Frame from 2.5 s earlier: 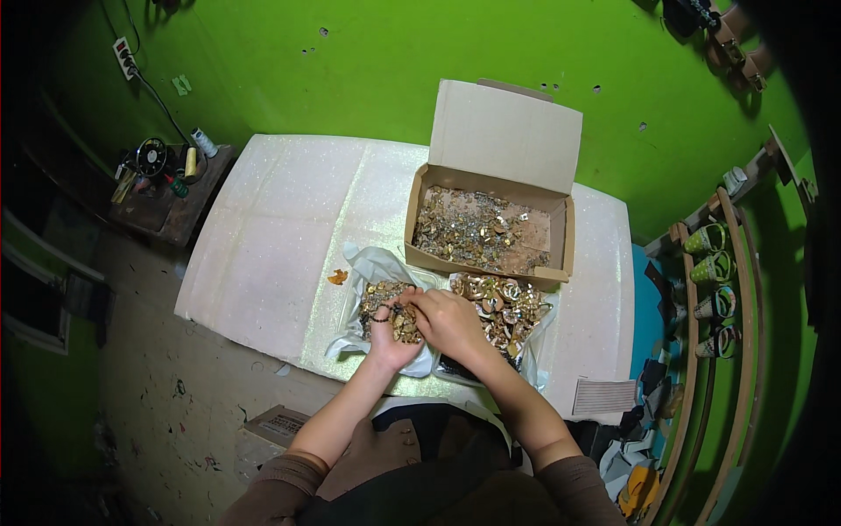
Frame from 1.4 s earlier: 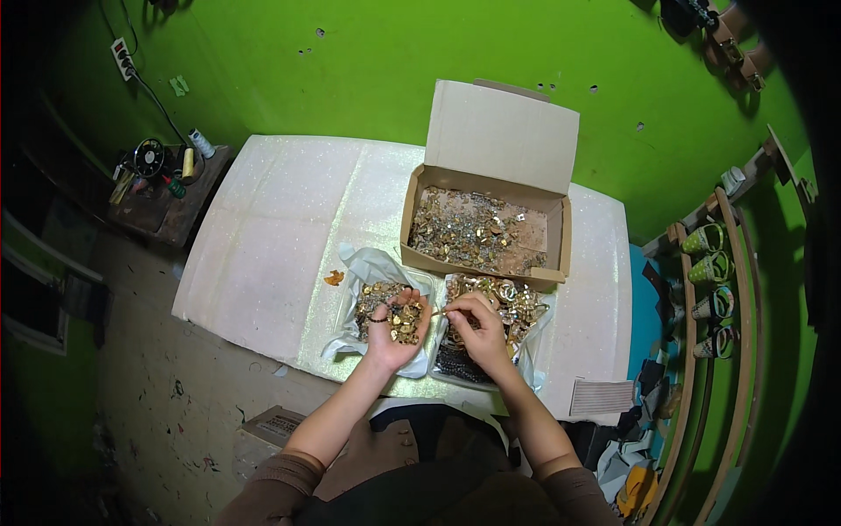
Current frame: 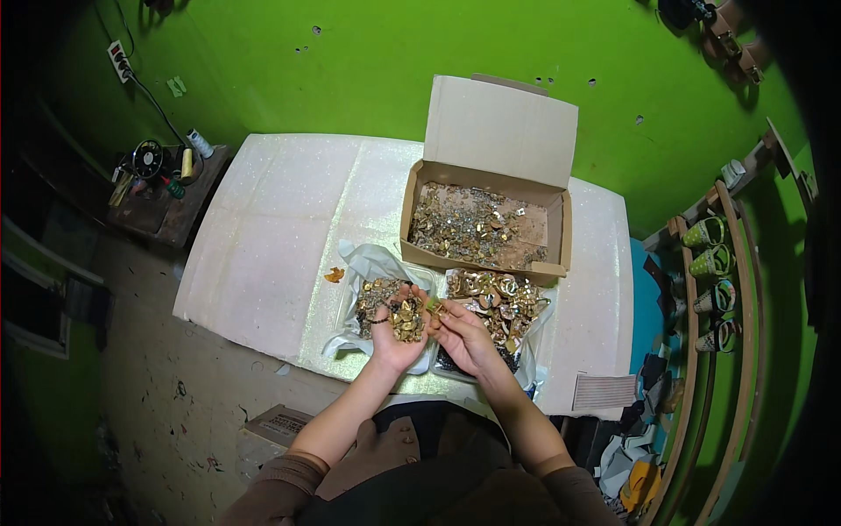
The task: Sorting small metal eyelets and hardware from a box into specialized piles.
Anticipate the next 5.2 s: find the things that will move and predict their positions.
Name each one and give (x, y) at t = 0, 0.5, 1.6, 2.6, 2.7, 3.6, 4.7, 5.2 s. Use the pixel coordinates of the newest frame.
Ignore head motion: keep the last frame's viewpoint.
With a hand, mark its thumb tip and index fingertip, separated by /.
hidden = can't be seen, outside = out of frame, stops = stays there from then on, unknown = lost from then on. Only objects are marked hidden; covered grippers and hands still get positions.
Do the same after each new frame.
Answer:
handful of small gold metal hardware: (407, 321) (396, 315) (395, 315) (391, 315) (390, 314) (386, 331) hidden (389, 319)
black beaded cord: (378, 317) (369, 313) (369, 312) (366, 312) (364, 312) (363, 316) hidden (363, 296)
small gold metal ornament: (432, 305) (460, 328) hidden hidden hidden hidden hidden hidden
left hand: (392, 298)/(401, 288) (384, 294)/(389, 285) (385, 294)/(391, 285) (378, 294)/(385, 285) (378, 294)/(383, 286) (378, 299)/(393, 290) (378, 289)/(396, 280) (379, 289)/(392, 284)
right hand: (448, 316)/(436, 302) (473, 327)/(466, 316) (427, 332)/(425, 326) (416, 328)/(417, 320) (419, 327)/(421, 320) (375, 308)/(375, 299) (369, 308)/(373, 302) (372, 299)/(369, 295)

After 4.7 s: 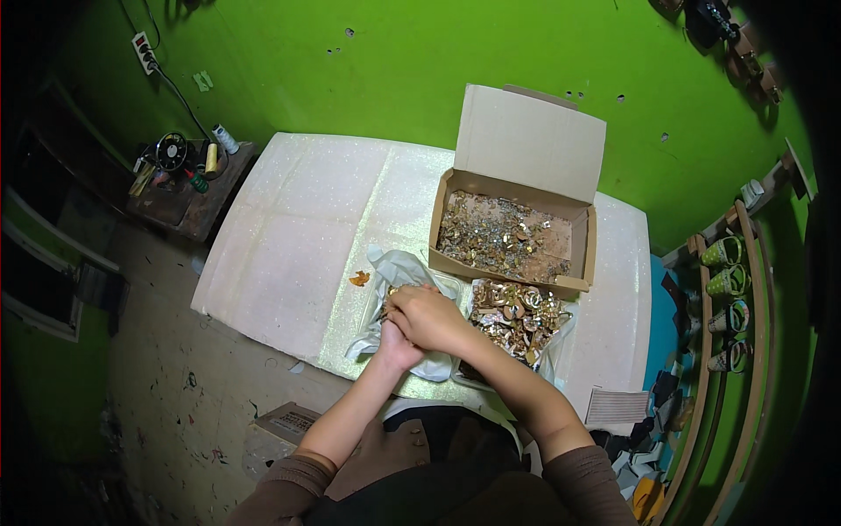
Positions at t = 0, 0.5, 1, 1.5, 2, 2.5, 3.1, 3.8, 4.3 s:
black beaded cord: hidden (393, 301) (468, 311) (540, 323) (545, 355) (485, 363) hidden hidden hidden
left hand: (403, 294)/(422, 286) (405, 294)/(418, 290) (417, 290)/(429, 281) (413, 293)/(423, 282) (406, 309)/(416, 299) (407, 316)/(416, 305) (407, 308)/(421, 293) (407, 295)/(423, 283) (402, 294)/(418, 282)
right hand: (395, 313)/(399, 307) (402, 305)/(398, 300) (496, 283)/(485, 281) (548, 310)/(540, 307) (554, 345)/(548, 341) (489, 364)/(487, 355) (435, 342)/(429, 332) (423, 310)/(431, 299) (420, 316)/(426, 309)

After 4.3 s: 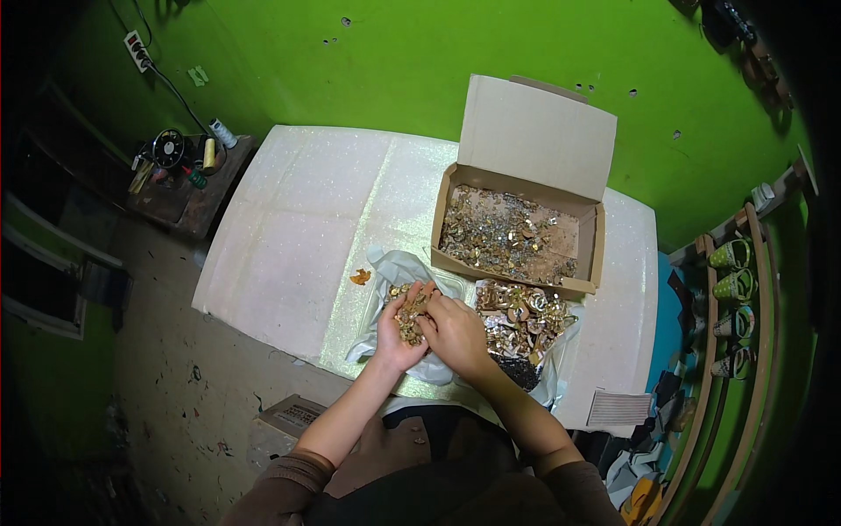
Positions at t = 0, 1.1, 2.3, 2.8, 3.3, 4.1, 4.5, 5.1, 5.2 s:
left hand: (404, 295)/(420, 282) (389, 303)/(403, 285) (389, 299)/(406, 282) (387, 303)/(409, 288) (386, 303)/(403, 288) (385, 300)/(406, 284) (383, 302)/(404, 286) (390, 309)/(404, 288) (393, 313)/(405, 291)
right hand: (422, 318)/(428, 311) (449, 307)/(444, 303) (410, 340)/(415, 314) (441, 336)/(439, 329) (439, 345)/(434, 338) (424, 355)/(418, 347) (417, 356)/(406, 339) (428, 354)/(421, 337) (429, 354)/(422, 339)

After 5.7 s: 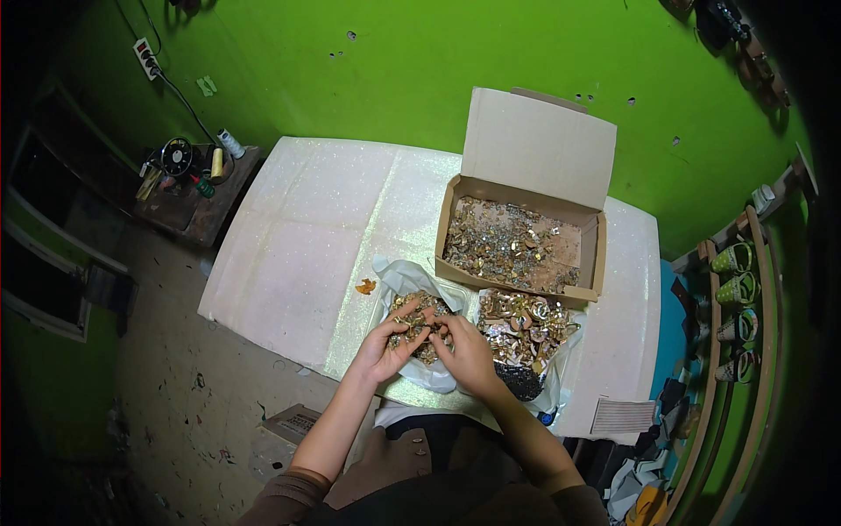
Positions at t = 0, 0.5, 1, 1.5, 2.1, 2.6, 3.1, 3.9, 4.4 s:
left hand: (405, 328)/(418, 302) (402, 320)/(422, 306) (408, 326)/(421, 309) (423, 330)/(434, 314) (401, 323)/(418, 306) (394, 321)/(409, 304) (394, 301)/(425, 306) (387, 290)/(422, 297) (394, 286)/(425, 293)
right hand: (437, 336)/(441, 320) (448, 327)/(452, 322) (498, 347)/(502, 344) (512, 386)/(518, 383) (473, 391)/(474, 382) (454, 388)/(454, 382) (416, 331)/(417, 320) (425, 324)/(427, 315) (443, 337)/(448, 330)

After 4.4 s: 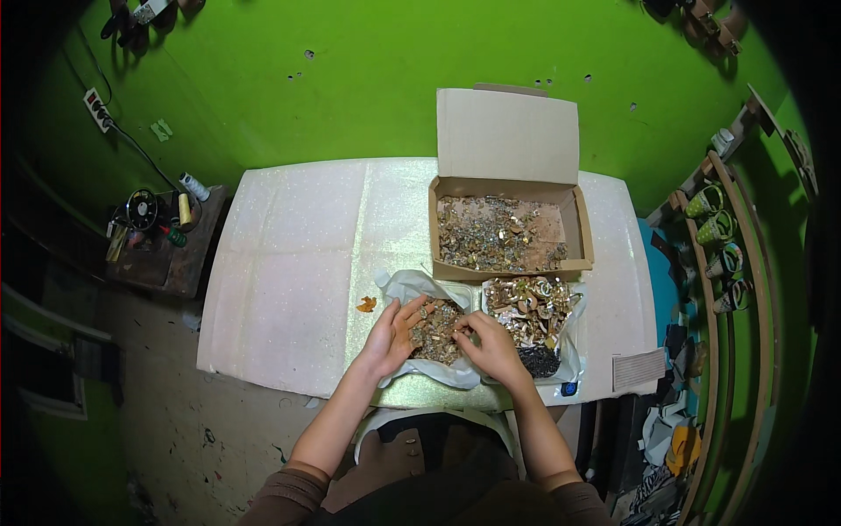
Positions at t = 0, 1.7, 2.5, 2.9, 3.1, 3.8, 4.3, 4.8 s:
left hand: (399, 298)/(429, 298) (435, 342)/(431, 336) (437, 342)/(431, 338) (450, 349)/(444, 346) (433, 341)/(428, 337) (493, 300)/(492, 279) (482, 251)/(480, 239) (449, 221)/(456, 219)
right hand: (459, 336)/(461, 328) (452, 334)/(450, 329) (460, 341)/(458, 331) (469, 350)/(466, 334) (473, 344)/(469, 330) (536, 292)/(530, 273) (554, 245)/(548, 228) (487, 275)/(466, 259)

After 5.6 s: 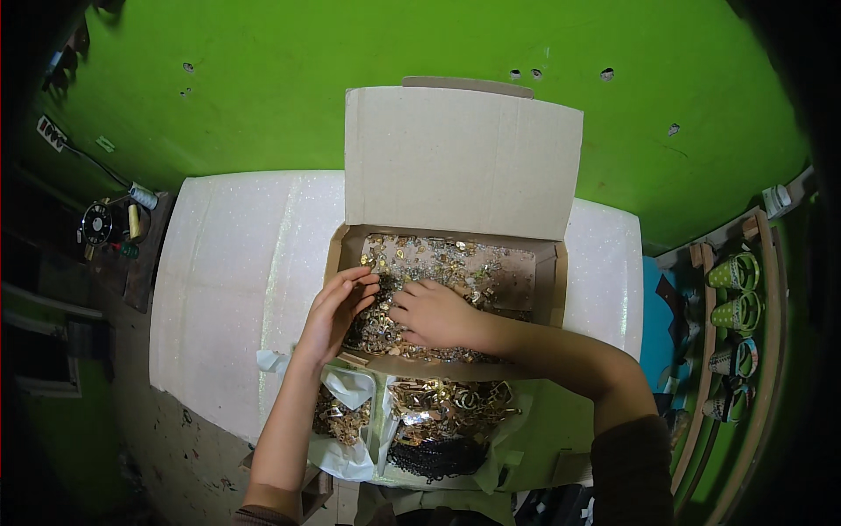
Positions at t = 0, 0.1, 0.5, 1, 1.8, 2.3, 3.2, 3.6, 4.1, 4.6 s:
handful of mixed gold and silver hardware: hidden hidden hidden hidden hidden hidden (402, 294) (387, 291) (391, 295) (392, 322)
left hand: (348, 280)/(366, 270) (349, 280)/(368, 269) (346, 278)/(365, 269) (360, 282)/(374, 276) (400, 278)/(400, 267) (416, 283)/(411, 275) (395, 274)/(406, 269) (370, 272)/(389, 264) (377, 277)/(388, 265) (374, 305)/(377, 292)
right hand: (408, 338)/(400, 318) (398, 342)/(388, 322) (397, 326)/(387, 318) (446, 280)/(442, 269) (488, 281)/(488, 275) (461, 288)/(461, 289) (424, 293)/(419, 292) (402, 283)/(401, 280) (443, 276)/(433, 273) (473, 342)/(458, 329)

